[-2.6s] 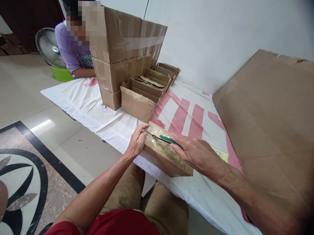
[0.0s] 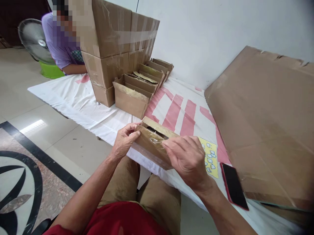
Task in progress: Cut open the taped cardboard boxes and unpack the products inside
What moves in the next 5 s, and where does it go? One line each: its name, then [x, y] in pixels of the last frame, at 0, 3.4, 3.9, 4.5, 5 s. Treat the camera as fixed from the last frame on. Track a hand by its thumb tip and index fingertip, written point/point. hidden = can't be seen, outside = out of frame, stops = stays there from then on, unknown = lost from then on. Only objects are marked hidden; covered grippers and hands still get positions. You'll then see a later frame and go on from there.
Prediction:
small taped cardboard box: [155, 142] [157, 142] [161, 148] stops
white Super Meal pouch: hidden [164, 142] [164, 142] [153, 133] [162, 132]
left hand: [141, 131]/[140, 129] [142, 138]/[138, 134] [134, 149]/[140, 149] [146, 144]/[147, 147] [140, 139]/[139, 129]
right hand: [167, 140]/[163, 143] outside [188, 157]/[178, 156] [159, 138]/[158, 135] [176, 135]/[177, 138]

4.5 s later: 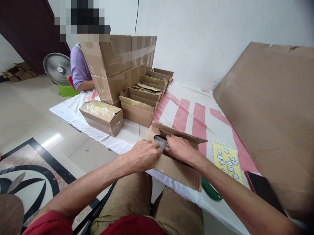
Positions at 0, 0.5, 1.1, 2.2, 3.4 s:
white Super Meal pouch: [161, 142] [167, 142] [158, 149] [189, 84] [138, 119]
left hand: [155, 155]/[156, 158] [148, 150]/[145, 141] [144, 165]/[134, 134] [148, 79]/[134, 65] [140, 125]/[130, 119]
right hand: [167, 148]/[167, 144] [184, 145]/[186, 148] [206, 179]/[211, 150] [226, 84]/[209, 60] [142, 119]/[144, 120]

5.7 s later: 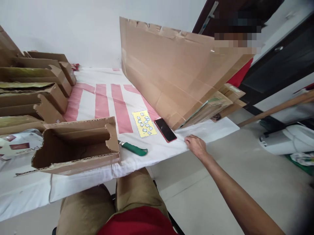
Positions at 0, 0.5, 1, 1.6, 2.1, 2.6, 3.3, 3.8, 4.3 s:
small taped cardboard box: [78, 147] [78, 147] [78, 147] [12, 163] outside [12, 129] [27, 103] [14, 110] [14, 110]
right hand: [188, 140]/[185, 143] [185, 136]/[182, 137] [170, 145]/[169, 135] [66, 165]/[67, 125] [40, 159]/[45, 125] [49, 134]/[55, 108] [48, 110]/[55, 90] [52, 135]/[52, 130] outside

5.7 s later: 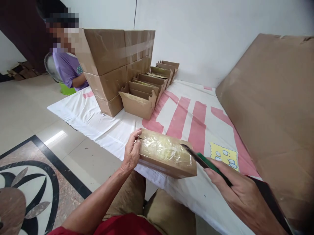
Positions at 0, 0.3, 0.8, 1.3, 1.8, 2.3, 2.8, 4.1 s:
green utility knife: [210, 165] [159, 140] [159, 142] [175, 145] [230, 163] [202, 155] [211, 159] [217, 223]
left hand: [138, 139]/[142, 131] [138, 140]/[142, 132] [138, 139]/[145, 135] [139, 141]/[144, 136] [138, 142]/[143, 136] [138, 142]/[143, 136] [138, 142]/[143, 136] [187, 184]/[192, 183]
right hand: [205, 168]/[198, 160] [164, 144]/[159, 142] [164, 145]/[163, 146] [180, 148]/[184, 154] [237, 166]/[246, 176] [204, 158]/[203, 164] [218, 160]/[222, 167] [215, 219]/[211, 231]

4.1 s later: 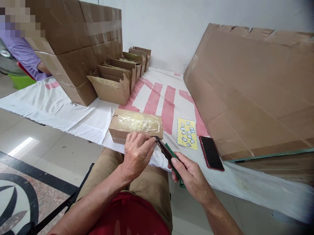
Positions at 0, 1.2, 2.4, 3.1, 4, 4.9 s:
green utility knife: [171, 159] [188, 178] [178, 155] stops
small scrap of clear tape: [156, 138] [148, 139] [184, 176] [242, 185] hidden hidden
left hand: [152, 141]/[156, 140] [150, 141]/[149, 145] [185, 173]/[178, 171] [178, 183]/[173, 183] [126, 150]/[125, 150] [112, 128]/[116, 132]
right hand: [170, 157]/[170, 168] [187, 172]/[182, 181] [206, 179]/[204, 182] [249, 186]/[242, 188] [226, 172]/[225, 173] [155, 130]/[150, 131]

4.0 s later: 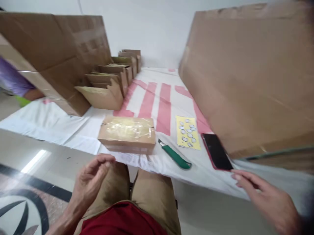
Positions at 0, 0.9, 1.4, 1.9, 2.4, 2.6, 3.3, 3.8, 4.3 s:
small taped cardboard box: [128, 134] [128, 136] [127, 132] [127, 135] [121, 145] stops
red and clear rice cracker bag: hidden [126, 133] [123, 125] [127, 99] [58, 140] [54, 140] [105, 114] [41, 130] hidden
left hand: [112, 161]/[113, 160] [96, 138]/[102, 141] [107, 138]/[109, 138] [107, 141]/[104, 136] outside/[52, 126] outside/[37, 134] unknown
right hand: [231, 172]/[231, 172] [142, 135]/[139, 135] [137, 128]/[137, 133] [150, 107]/[149, 110] [117, 146]/[97, 146] [122, 142]/[113, 127] [128, 107]/[121, 93] [124, 136]/[115, 113] unknown

